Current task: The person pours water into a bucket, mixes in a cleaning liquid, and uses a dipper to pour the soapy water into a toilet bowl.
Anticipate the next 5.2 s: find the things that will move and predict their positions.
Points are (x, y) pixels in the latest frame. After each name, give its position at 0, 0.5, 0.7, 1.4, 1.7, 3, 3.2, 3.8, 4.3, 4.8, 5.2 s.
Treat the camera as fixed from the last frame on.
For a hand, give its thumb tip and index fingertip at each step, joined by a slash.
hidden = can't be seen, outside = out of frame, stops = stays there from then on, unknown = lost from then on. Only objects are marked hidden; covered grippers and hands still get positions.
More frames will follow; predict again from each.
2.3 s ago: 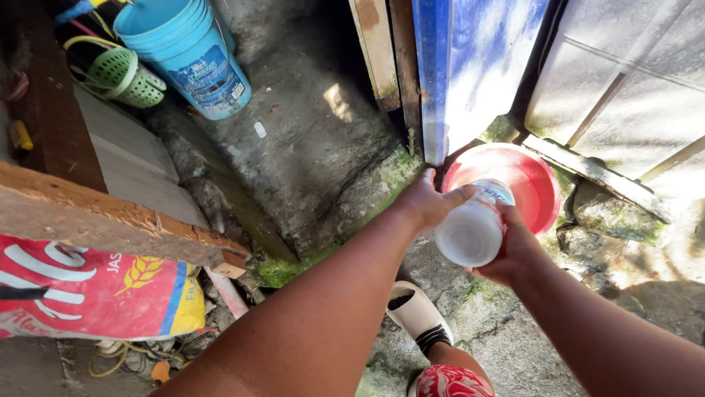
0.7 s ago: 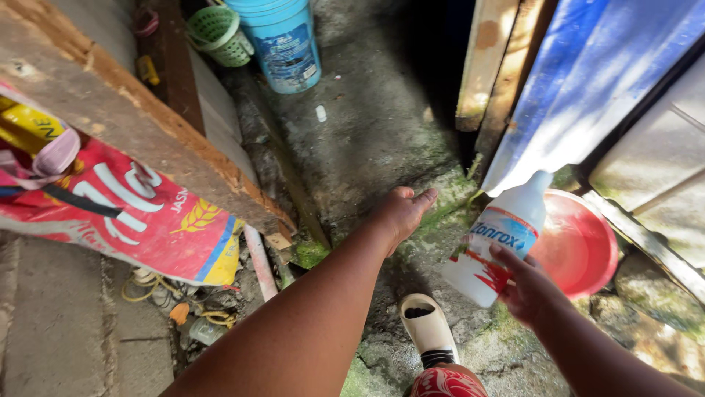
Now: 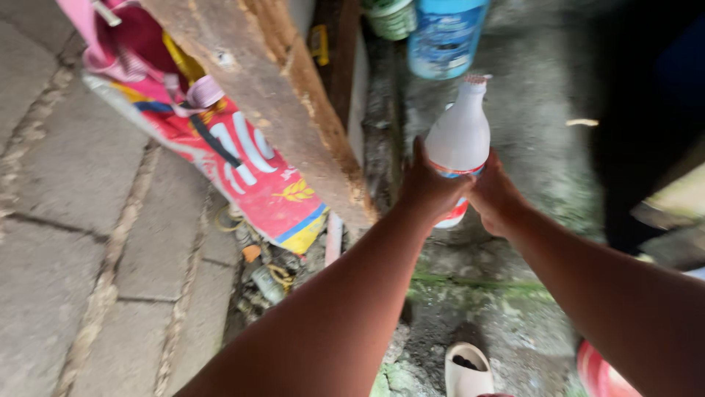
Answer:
white bleach bottle: (457, 154) (381, 161) (378, 172) stops
left hand: (474, 180)/(430, 141) (420, 176)/(384, 166) (426, 166)/(396, 161) outside outside outside outside outside (490, 49)/(486, 58) (486, 92)/(482, 102) (483, 97)/(482, 105)
right hand: (440, 180)/(453, 143) (377, 181)/(383, 152) (405, 181)/(418, 158) outside outside outside outside outside (478, 57)/(473, 58) (455, 125)/(440, 124) (459, 123)/(445, 120)

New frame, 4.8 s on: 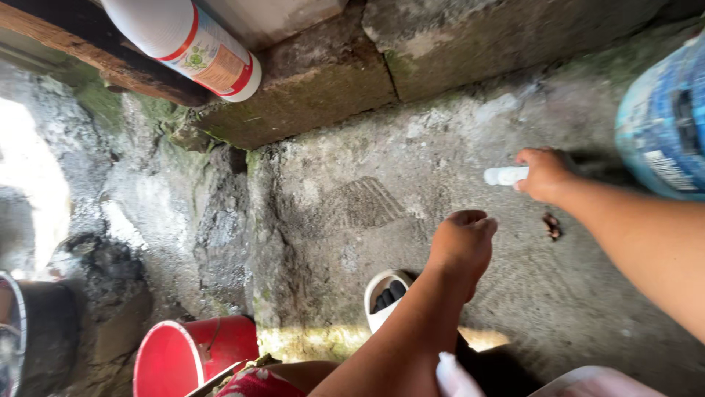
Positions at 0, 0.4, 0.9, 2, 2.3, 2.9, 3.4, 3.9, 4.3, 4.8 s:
small white soap bar: (506, 175) (500, 176) (500, 178) hidden hidden (518, 147) (530, 139) (539, 25) outside outside
left hand: (494, 221)/(487, 219) (489, 218)/(486, 220) (479, 194)/(473, 188) (506, 179)/(501, 161) (505, 178)/(501, 160) (459, 139)/(458, 144) (486, 135)/(487, 133) (474, 32)/(489, 40) (431, 0)/(444, 13) (420, 24)/(435, 32)
right hand: (515, 188)/(519, 162) (508, 193)/(515, 168) (509, 192)/(515, 170) (520, 189)/(525, 170) (522, 188)/(524, 165) (517, 160)/(530, 139) (520, 141)/(524, 137) (539, 32)/(523, 26) outside/(470, 4) (497, 10)/(498, 8)

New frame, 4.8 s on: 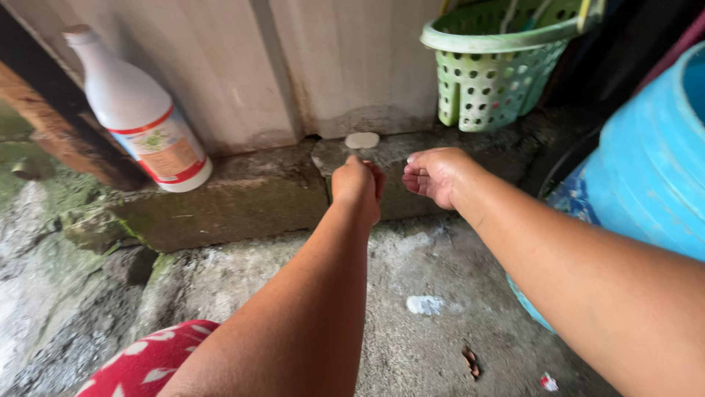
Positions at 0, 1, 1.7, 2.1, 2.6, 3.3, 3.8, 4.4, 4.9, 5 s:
left hand: (357, 157)/(368, 163) outside/(696, 231) unknown
right hand: (411, 160)/(412, 160) outside unknown

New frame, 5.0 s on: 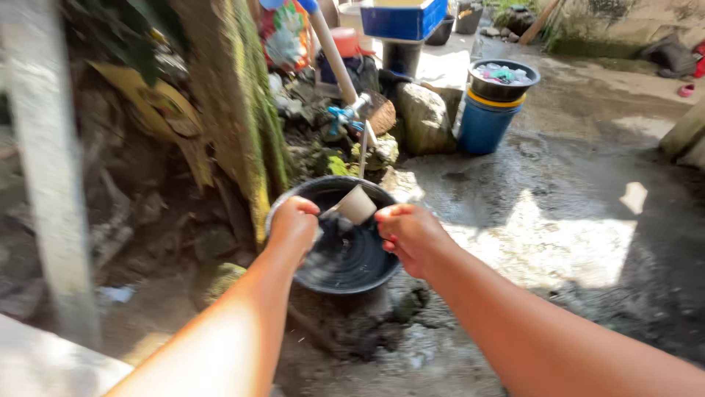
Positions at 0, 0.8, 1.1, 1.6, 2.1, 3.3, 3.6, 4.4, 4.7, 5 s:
beige plastic dipper: (356, 205) (356, 205) (356, 205) (349, 207) (364, 201) (369, 222) (355, 240) (267, 278) outside outside
left hand: (314, 226)/(322, 220) (328, 211)/(324, 207) (326, 218)/(321, 215) (327, 235)/(322, 237) (334, 247)/(327, 250) (335, 270)/(332, 270) (329, 274)/(330, 274) (282, 310)/(263, 345) outside outside
right hand: (384, 216)/(390, 222) (371, 202)/(372, 204) (354, 201)/(355, 199) (350, 217)/(342, 204) (359, 223)/(364, 225) (376, 244)/(381, 241) (368, 246)/(373, 251) (301, 268)/(321, 271) outside outside

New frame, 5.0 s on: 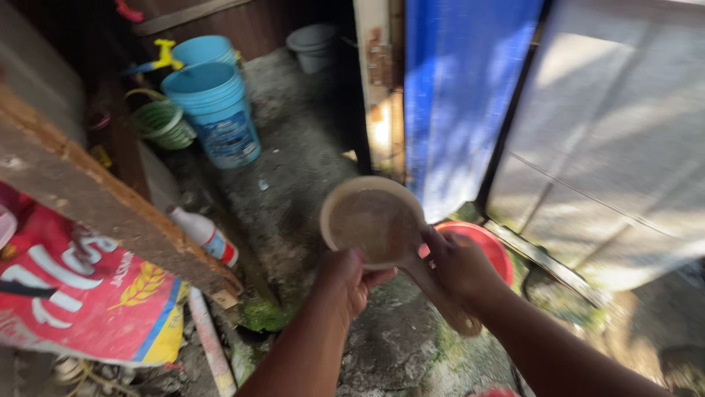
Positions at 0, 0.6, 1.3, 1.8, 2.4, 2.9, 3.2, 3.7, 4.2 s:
beige plastic dipper: (372, 223) (261, 77) outside outside outside outside outside outside outside
left hand: (366, 255)/(365, 246) (258, 99)/(265, 103) outside outside outside outside outside outside outside
right hand: (421, 229)/(419, 259) (253, 89)/(258, 91) outside outside outside outside outside outside outside

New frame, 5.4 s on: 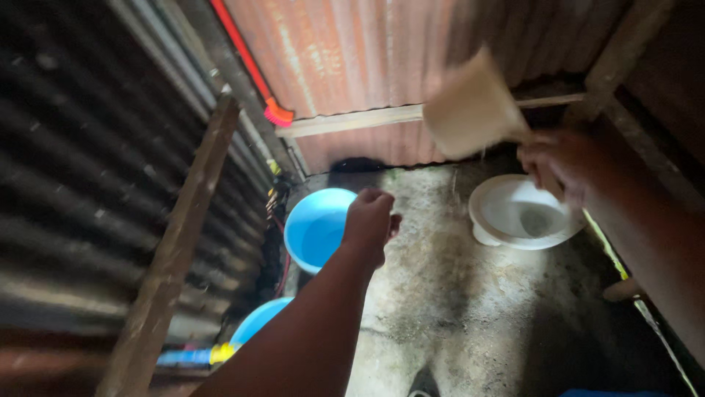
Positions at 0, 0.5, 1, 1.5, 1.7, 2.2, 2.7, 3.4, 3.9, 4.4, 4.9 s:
beige plastic dipper: (471, 107) (338, 311) (304, 329) (303, 357) (294, 363) (331, 329) (460, 202) (490, 125) (342, 210) (165, 371) outside
left hand: (387, 200)/(391, 199) outside outside outside outside (308, 379)/(316, 381) (418, 269)/(420, 272) (430, 247)/(428, 243) (341, 277)/(343, 267) outside outside
right hand: (522, 151)/(525, 156) (377, 346)/(379, 335) (336, 352)/(331, 345) (335, 384)/(332, 376) (327, 387)/(337, 385) (369, 356)/(379, 355) (499, 209)/(504, 222) (521, 144)/(519, 156) (408, 251)/(416, 264) (253, 385)/(265, 394) outside

